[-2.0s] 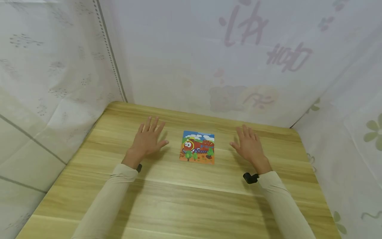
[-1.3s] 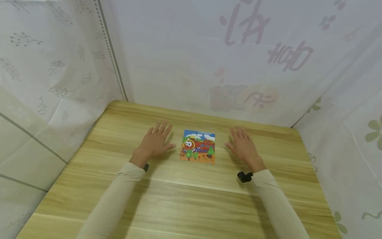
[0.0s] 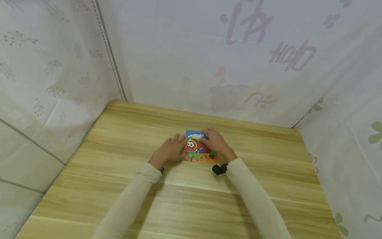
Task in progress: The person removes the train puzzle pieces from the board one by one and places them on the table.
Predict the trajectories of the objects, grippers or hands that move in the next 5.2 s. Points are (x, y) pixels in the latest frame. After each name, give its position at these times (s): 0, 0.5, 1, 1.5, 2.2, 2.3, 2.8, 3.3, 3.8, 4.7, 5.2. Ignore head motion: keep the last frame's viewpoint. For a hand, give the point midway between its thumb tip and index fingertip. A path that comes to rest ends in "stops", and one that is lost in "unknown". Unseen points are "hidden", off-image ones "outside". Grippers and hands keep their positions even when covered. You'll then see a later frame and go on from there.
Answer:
top-left corner puzzle piece with cloud and hill: (192, 137) (192, 137) (192, 137) (193, 136) (193, 136) (192, 136) (200, 133) (214, 135) (225, 138) (229, 140) (229, 140)
right hand: (196, 136) (190, 136) (192, 135) (192, 135) (190, 134) (190, 134) (197, 131) (212, 132) (224, 136) (226, 138) (227, 138)

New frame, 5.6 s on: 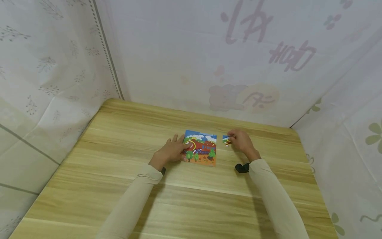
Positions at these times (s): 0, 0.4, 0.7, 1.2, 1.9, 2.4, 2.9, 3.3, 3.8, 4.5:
top edge puzzle piece with sky and clouds: (202, 138) (202, 138) (202, 138) (202, 138) (201, 137) (202, 137) (205, 136) (215, 136) (225, 137) (235, 140)
right hand: (224, 137) (214, 135) (203, 138) (198, 140) (199, 138) (199, 137) (203, 136) (213, 135) (224, 137) (234, 139)

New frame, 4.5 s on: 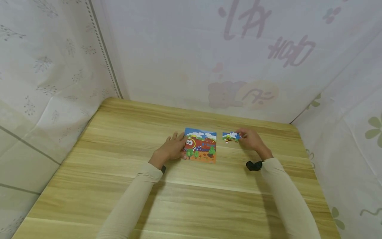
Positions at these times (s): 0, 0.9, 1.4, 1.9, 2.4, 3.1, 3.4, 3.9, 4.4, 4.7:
right hand: (234, 136) (240, 138) (239, 138) (239, 136) (230, 134) (216, 136) (209, 138) stops

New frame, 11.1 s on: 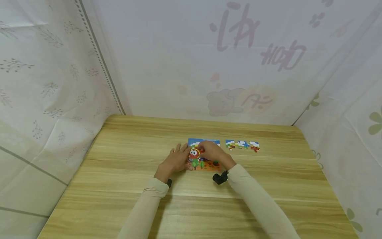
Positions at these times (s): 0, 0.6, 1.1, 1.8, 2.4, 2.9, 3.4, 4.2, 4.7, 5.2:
puzzle piece with train face: (195, 153) (195, 153) (194, 153) (194, 153) (195, 152) (204, 150) (214, 150) (225, 153) (230, 154) (231, 154)
right hand: (193, 153) (193, 153) (194, 153) (194, 152) (195, 151) (204, 149) (214, 150) (226, 153) (232, 154) (233, 154)

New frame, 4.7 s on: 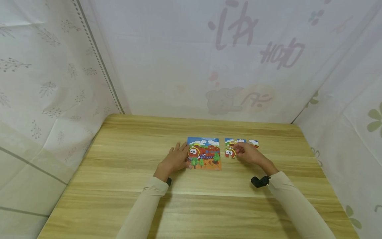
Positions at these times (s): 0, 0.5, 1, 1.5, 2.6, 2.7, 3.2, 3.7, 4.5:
right hand: (231, 153) (232, 153) (232, 153) (229, 150) (206, 152) (205, 152) (201, 154) stops

